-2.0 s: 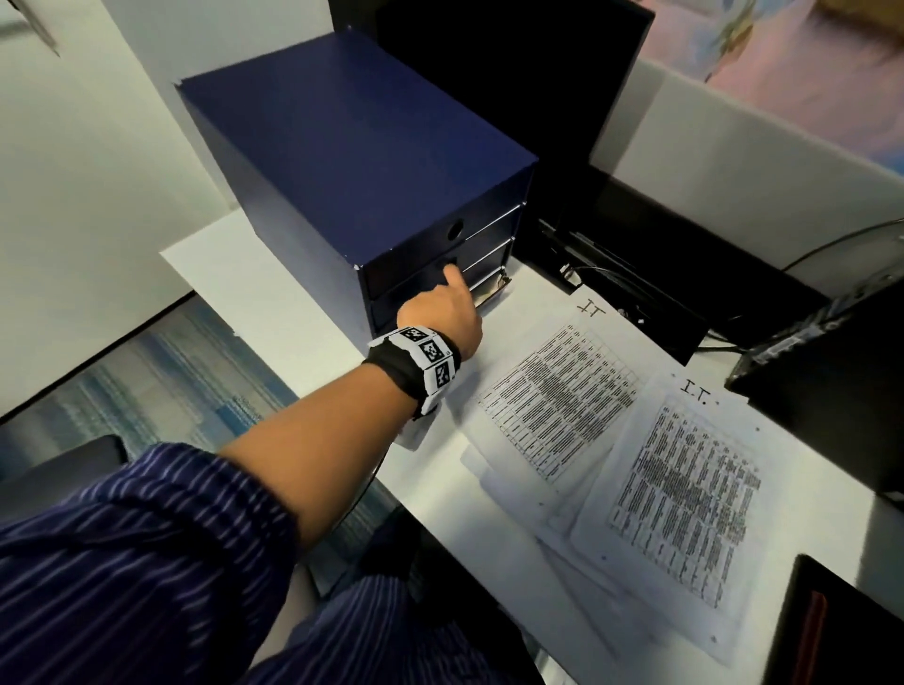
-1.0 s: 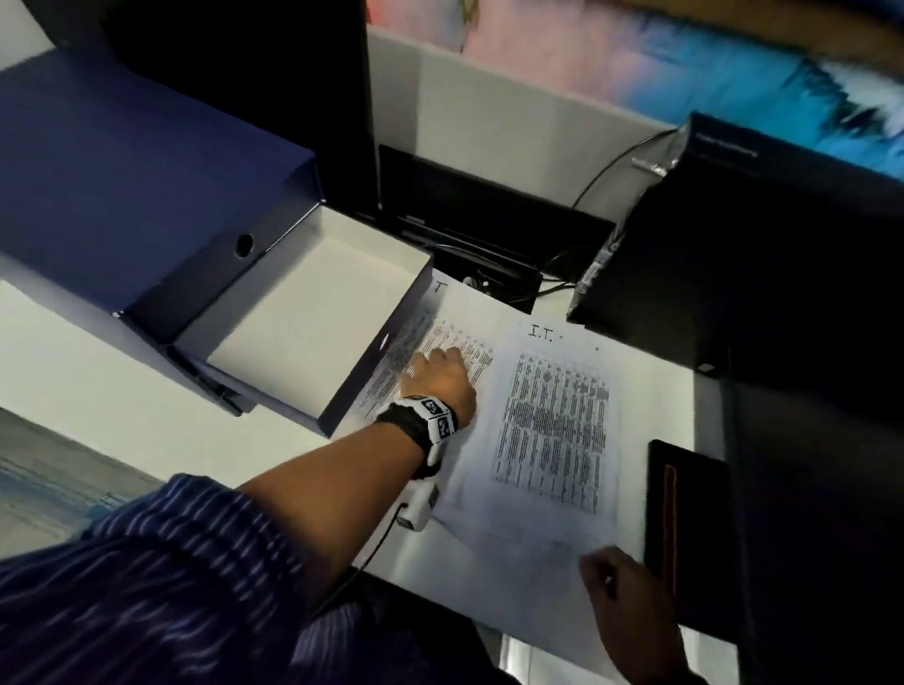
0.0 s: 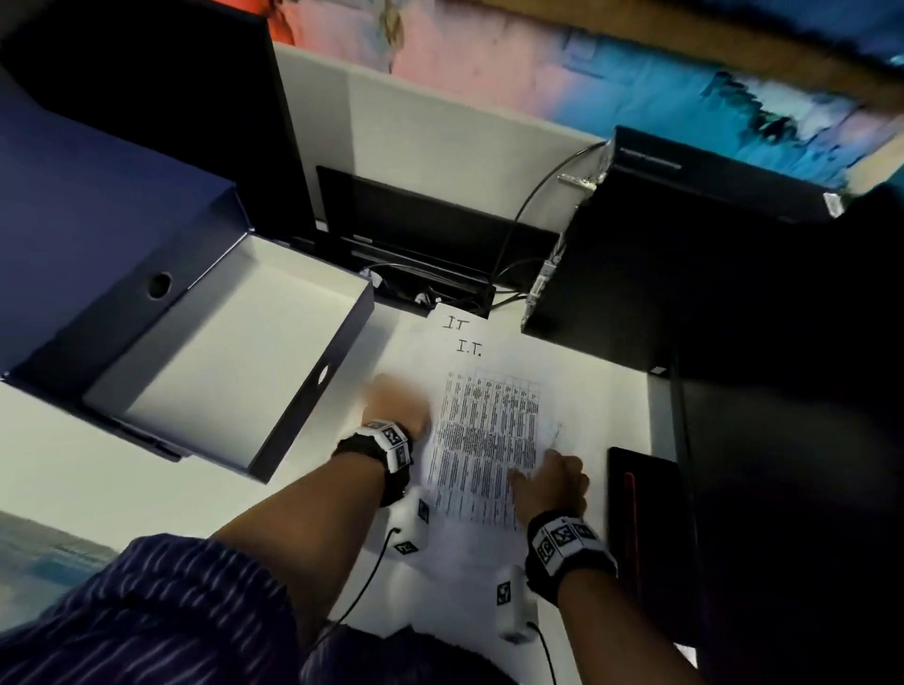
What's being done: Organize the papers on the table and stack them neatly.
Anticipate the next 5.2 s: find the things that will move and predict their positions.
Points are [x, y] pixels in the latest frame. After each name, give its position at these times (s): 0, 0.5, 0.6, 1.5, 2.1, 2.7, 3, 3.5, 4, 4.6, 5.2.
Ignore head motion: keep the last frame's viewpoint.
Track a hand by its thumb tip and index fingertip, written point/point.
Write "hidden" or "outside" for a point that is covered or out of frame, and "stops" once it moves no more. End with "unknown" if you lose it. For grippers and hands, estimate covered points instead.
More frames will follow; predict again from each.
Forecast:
stack of printed papers: [477, 441] [473, 427] [469, 411] [461, 355] [462, 353] [548, 366] [502, 430] [460, 390] [481, 402] [556, 372] [492, 435]
left hand: [419, 397]/[387, 386] [406, 392]/[401, 390] [410, 366]/[411, 361] [404, 311]/[397, 306] [400, 292]/[393, 287] [405, 425]/[404, 417] [407, 383]/[406, 411] [390, 341]/[404, 312] [392, 358]/[405, 324] [434, 414]/[422, 400] [440, 405]/[405, 398]
right hand: [514, 468]/[545, 458] [524, 468]/[552, 459] [513, 462]/[550, 461] [479, 467]/[528, 453] [500, 472]/[550, 437] [629, 360]/[650, 373] [554, 450]/[585, 411] [483, 455]/[561, 441] [557, 453]/[585, 441] [633, 393]/[646, 380] [555, 478]/[575, 445]

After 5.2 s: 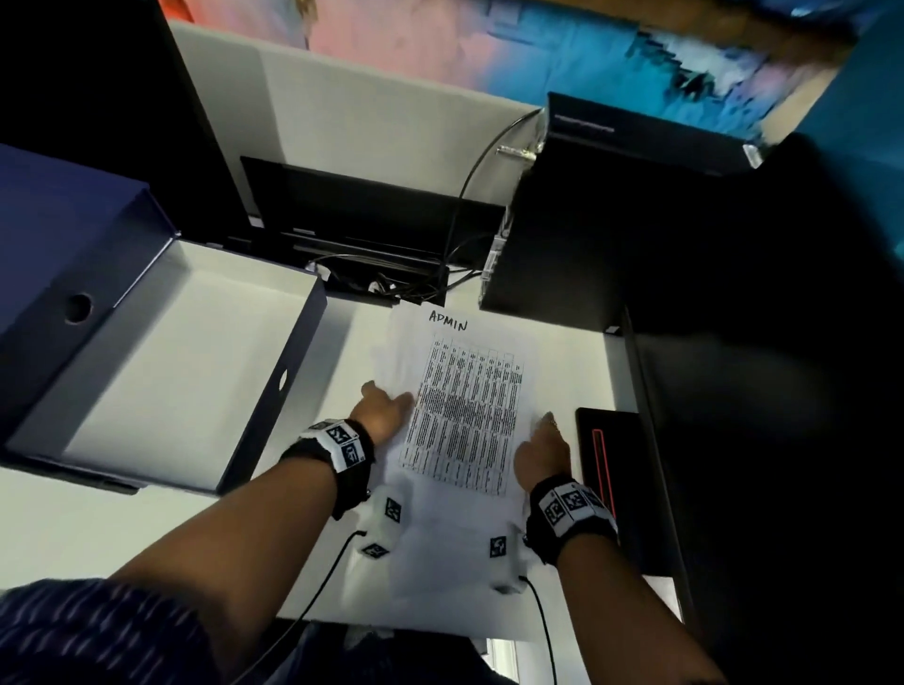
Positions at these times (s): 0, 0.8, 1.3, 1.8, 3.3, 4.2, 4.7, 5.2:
stack of printed papers: [463, 414] [527, 247] [485, 332] [484, 321] [473, 334] [483, 326] [472, 299] [495, 358]
left hand: [408, 392]/[372, 391] [417, 275]/[403, 245] [449, 310]/[435, 271] [429, 286]/[428, 275] [397, 206]/[383, 179] [444, 263]/[411, 184] [412, 244]/[411, 233] [410, 328]/[404, 309]
right hand: [528, 445]/[544, 411] [547, 311]/[562, 303] [550, 299]/[585, 282] [547, 302]/[570, 285] [589, 289]/[566, 289] [538, 331]/[541, 340] [576, 355]/[598, 359] [584, 375]/[611, 356]

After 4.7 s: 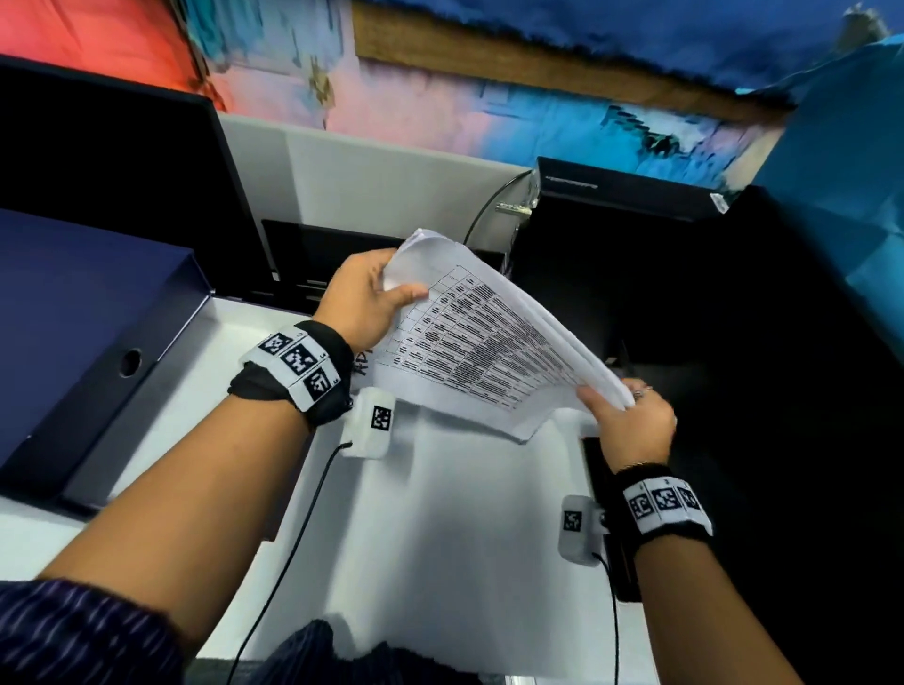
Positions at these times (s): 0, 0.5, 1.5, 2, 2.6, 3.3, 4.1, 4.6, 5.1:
stack of printed papers: [483, 339] [506, 392] [512, 392] [510, 412] [537, 304] [510, 386] [507, 363] [478, 336] [499, 396]
left hand: [429, 293]/[427, 283] [425, 368]/[420, 350] [462, 353]/[478, 324] [473, 373]/[472, 367] [459, 337]/[453, 311] [465, 344]/[465, 319] [455, 330]/[417, 282] [422, 282]/[417, 261] [430, 371]/[424, 366]
right hand: [580, 386]/[601, 388] [590, 403]/[612, 385] [582, 422]/[579, 391] [582, 415]/[590, 397] [564, 357]/[575, 347] [618, 344]/[634, 327] [546, 378]/[555, 379] [589, 378]/[613, 374] [567, 431]/[577, 425]

